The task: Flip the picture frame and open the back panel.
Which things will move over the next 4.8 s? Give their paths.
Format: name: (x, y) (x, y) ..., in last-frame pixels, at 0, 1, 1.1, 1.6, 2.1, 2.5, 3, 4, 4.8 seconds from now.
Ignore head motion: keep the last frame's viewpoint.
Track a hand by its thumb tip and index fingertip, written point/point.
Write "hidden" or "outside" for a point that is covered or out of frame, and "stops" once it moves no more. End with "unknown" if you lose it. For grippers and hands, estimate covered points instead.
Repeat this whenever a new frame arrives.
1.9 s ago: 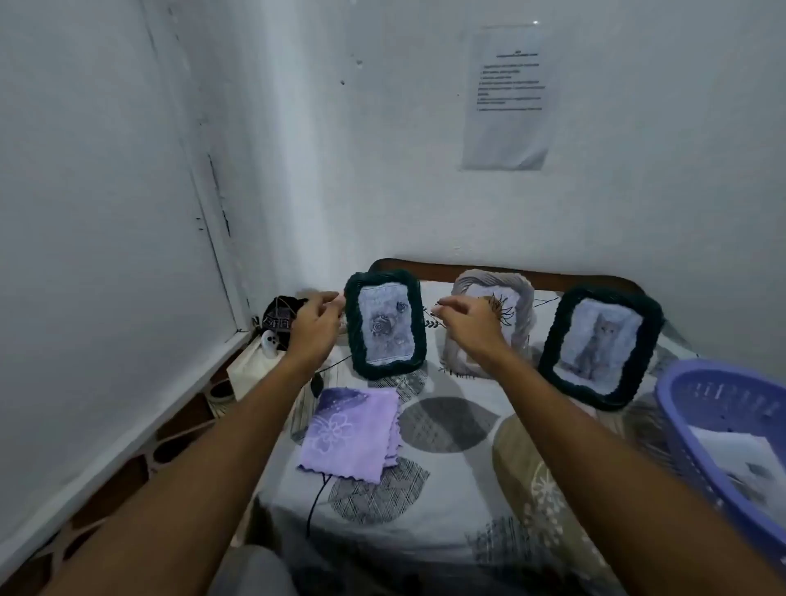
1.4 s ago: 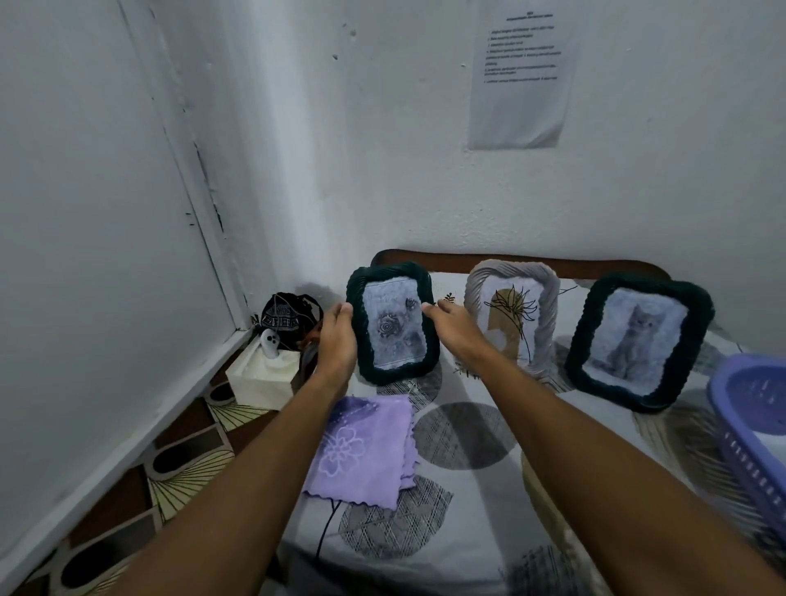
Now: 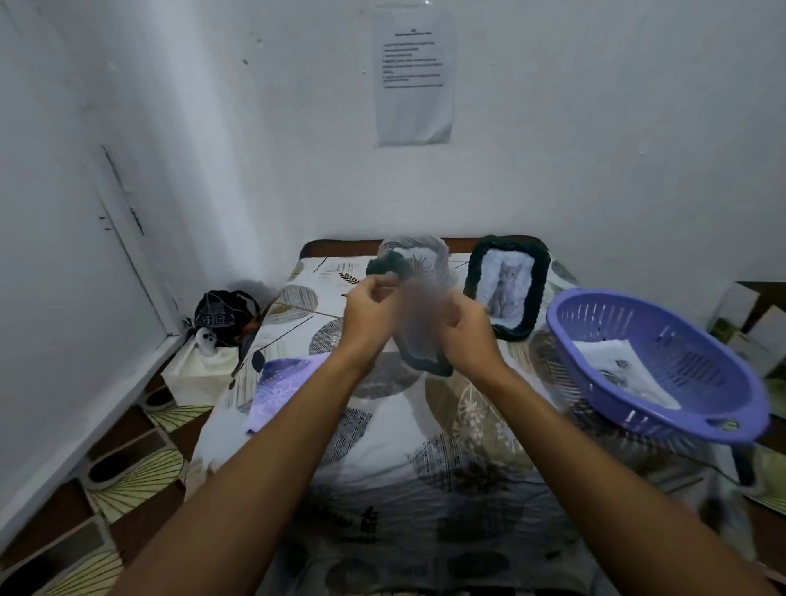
dark green woven picture frame: (411, 315) (431, 379) (429, 384) (428, 394) (429, 395) (427, 397) (428, 394) (425, 388) (419, 389)
brown cardboard back panel: hidden (431, 378) (429, 383) (428, 393) (428, 393) (427, 396) (427, 392) (424, 385) (418, 384)
left hand: (413, 282)/(400, 283) (387, 337)/(394, 341) (389, 332)/(392, 347) (409, 336)/(387, 361) (399, 343)/(388, 352) (390, 348)/(386, 350) (431, 359)/(394, 356) (400, 411)/(383, 389) (382, 412)/(355, 360)
right hand: (425, 320)/(428, 315) (466, 347)/(461, 338) (465, 351)/(461, 341) (439, 346)/(460, 363) (439, 343)/(454, 351) (446, 345)/(453, 356) (419, 359)/(452, 363) (457, 411)/(471, 391) (453, 410)/(460, 395)

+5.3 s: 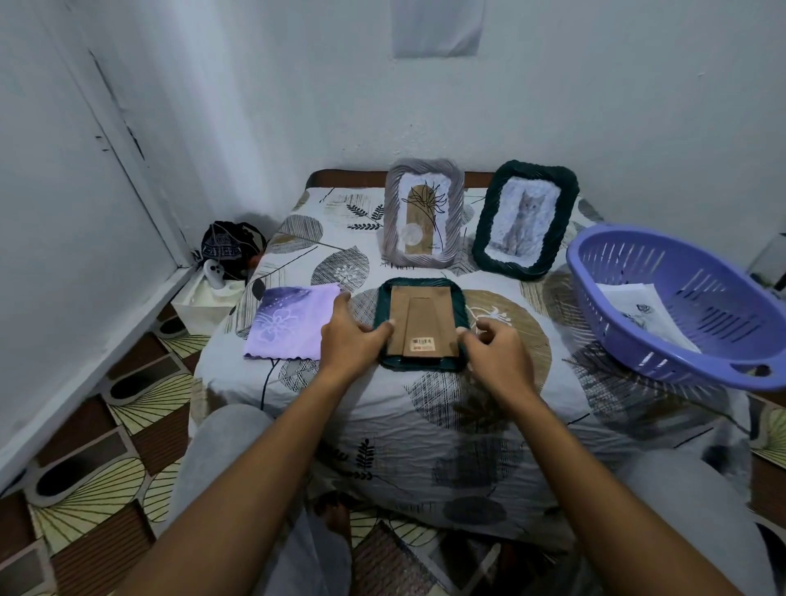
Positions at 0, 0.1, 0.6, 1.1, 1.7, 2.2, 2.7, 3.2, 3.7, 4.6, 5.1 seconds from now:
dark green woven picture frame: (421, 324) (423, 324) (411, 324) (411, 324) (411, 324) (411, 324) (407, 327) (391, 329) stops
brown cardboard back panel: (421, 321) (423, 320) (412, 318) (412, 318) (412, 318) (412, 318) (407, 324) (391, 326) (389, 324) stops
folded lilac cloth: (292, 322) (292, 322) (292, 322) (304, 321) (297, 315) (304, 295) (295, 295) stops
left hand: (390, 319)/(349, 290) (391, 300)/(355, 286) (368, 264)/(367, 279) (323, 337)/(318, 298) (288, 348)/(296, 318) (293, 329)/(300, 295) (389, 306)/(377, 281) (378, 307)/(358, 282) (365, 287)/(366, 291) (353, 275)/(362, 285) (368, 285)/(373, 294)
right hand: (461, 326)/(467, 319) (467, 305)/(464, 315) (457, 267)/(454, 300) (356, 318)/(352, 292) (304, 342)/(302, 327) (310, 318)/(312, 314) (435, 294)/(441, 286) (423, 303)/(428, 298) (405, 310)/(402, 309) stops

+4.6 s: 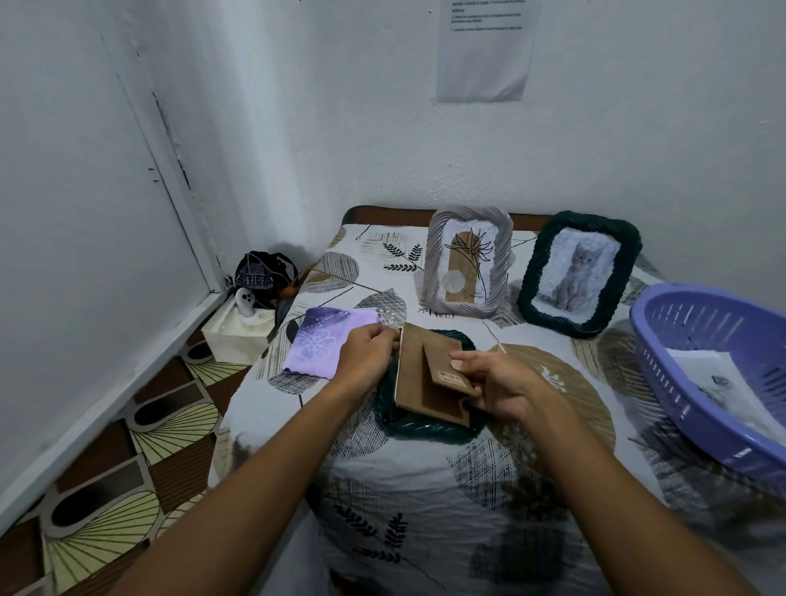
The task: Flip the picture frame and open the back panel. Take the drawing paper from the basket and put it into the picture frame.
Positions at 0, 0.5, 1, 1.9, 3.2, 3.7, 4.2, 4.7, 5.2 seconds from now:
brown cardboard back panel: (434, 375) (433, 375) (433, 363) (528, 385) (530, 399) stops
drawing paper with gray animal picture: hidden hidden (448, 398) (448, 398) (439, 382) (439, 375) (446, 366) (529, 332) (597, 376)
purple plastic basket: (718, 379) (718, 379) (718, 379) (718, 379) (718, 379) (718, 379) (718, 379) (718, 379) outside
left hand: (395, 327)/(405, 338) (410, 338)/(416, 348) (405, 349)/(405, 343) (477, 457)/(456, 378) (415, 340)/(427, 339) (405, 333)/(422, 332) (423, 333)/(422, 326) (485, 329)/(483, 312) (557, 363)/(552, 350)
right hand: (451, 371)/(445, 359) (450, 371)/(443, 361) (439, 364)/(465, 327) (532, 389)/(542, 350) (477, 368)/(469, 368) (452, 369)/(464, 366) (462, 360)/(475, 357) (550, 323)/(556, 327) (655, 366)/(657, 350)

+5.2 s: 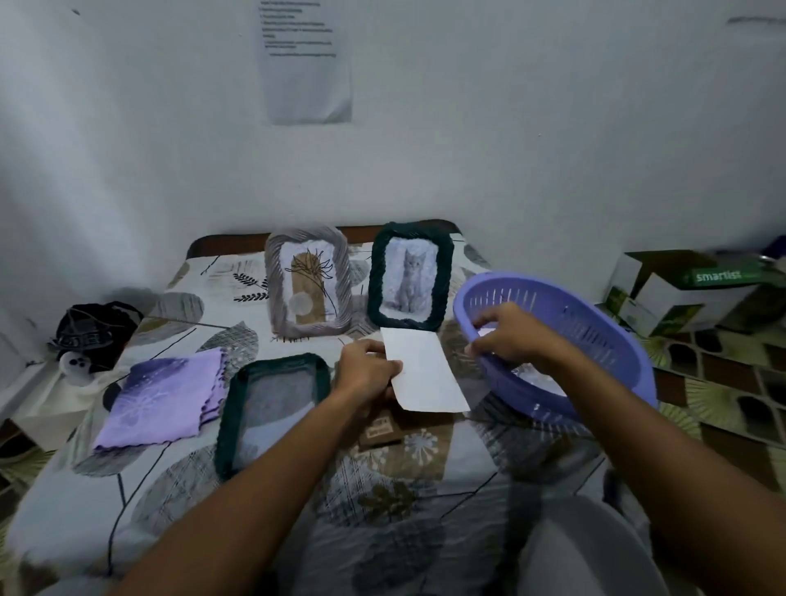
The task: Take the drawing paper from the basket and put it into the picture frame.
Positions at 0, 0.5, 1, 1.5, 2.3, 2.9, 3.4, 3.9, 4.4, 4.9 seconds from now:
drawing paper with gray animal picture: (424, 370) (478, 375) (476, 382) (468, 378) stops
drawing paper with pencil sketch: (531, 371) (531, 371) (531, 371) (524, 361) (541, 321) (428, 305) (305, 368) (275, 413) stops
left hand: (397, 365)/(392, 353) (457, 370)/(450, 359) (454, 363)/(445, 363) (475, 318)/(459, 327) (468, 300)/(461, 303) (407, 284)/(414, 284) (276, 353)/(281, 344) (263, 437)/(265, 393) (250, 444)/(260, 390) (242, 453)/(257, 387)
right hand: (467, 350)/(470, 335) (477, 336)/(473, 322) (464, 349)/(468, 337) (534, 361)/(556, 346) (536, 307)/(547, 310) (421, 289)/(414, 299) (336, 359)/(339, 343) (302, 394)/(309, 376) (293, 438)/(295, 388) (298, 450)/(294, 389)

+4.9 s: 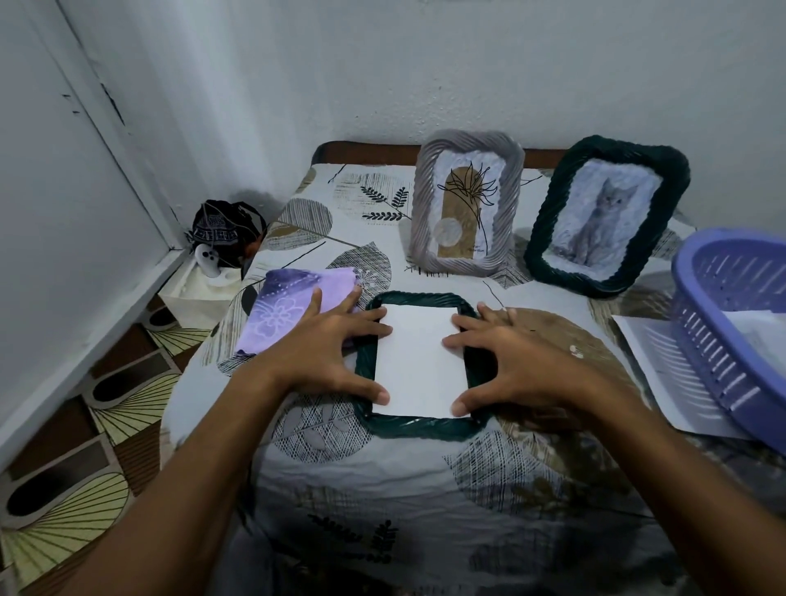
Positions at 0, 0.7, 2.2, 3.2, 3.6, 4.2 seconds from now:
brown cardboard back panel: (540, 406) (540, 406) (540, 406) (540, 406) (554, 373) (592, 367)
drawing paper with pencil sketch: (420, 360) (421, 360) (429, 388) stops
left hand: (387, 399)/(395, 323) (390, 400)/(399, 326) (392, 339)/(396, 307) (465, 298)/(465, 283) (536, 295)/(535, 308) (542, 271)/(539, 286)
right hand: (447, 410)/(438, 334) (450, 410)/(438, 338) (452, 363)/(447, 312) (537, 301)/(529, 304) (574, 354)/(564, 353) (585, 368)/(587, 346)

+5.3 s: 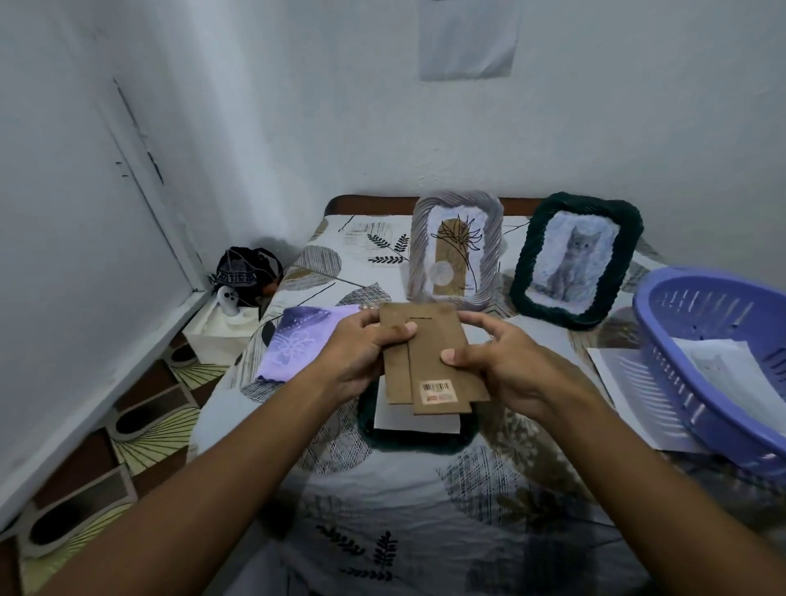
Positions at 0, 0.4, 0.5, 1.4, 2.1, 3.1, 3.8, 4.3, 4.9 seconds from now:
brown cardboard back panel: (431, 355) (433, 370) (427, 372) (412, 370) (414, 371) (416, 382) stops
left hand: (416, 326)/(407, 318) (378, 409)/(382, 356) (373, 425)/(386, 358) (369, 437)/(397, 358) (366, 438)/(396, 354) (379, 420)/(390, 372) (379, 397)/(386, 376) (378, 396)/(383, 376) (387, 407)/(383, 381)
right hand: (438, 362)/(445, 315) (443, 376)/(453, 340) (439, 378)/(448, 346) (426, 377)/(435, 353) (427, 378)/(438, 355) (421, 385)/(445, 374) (419, 390)/(445, 375) (421, 389)/(445, 375) (429, 386)/(447, 355)

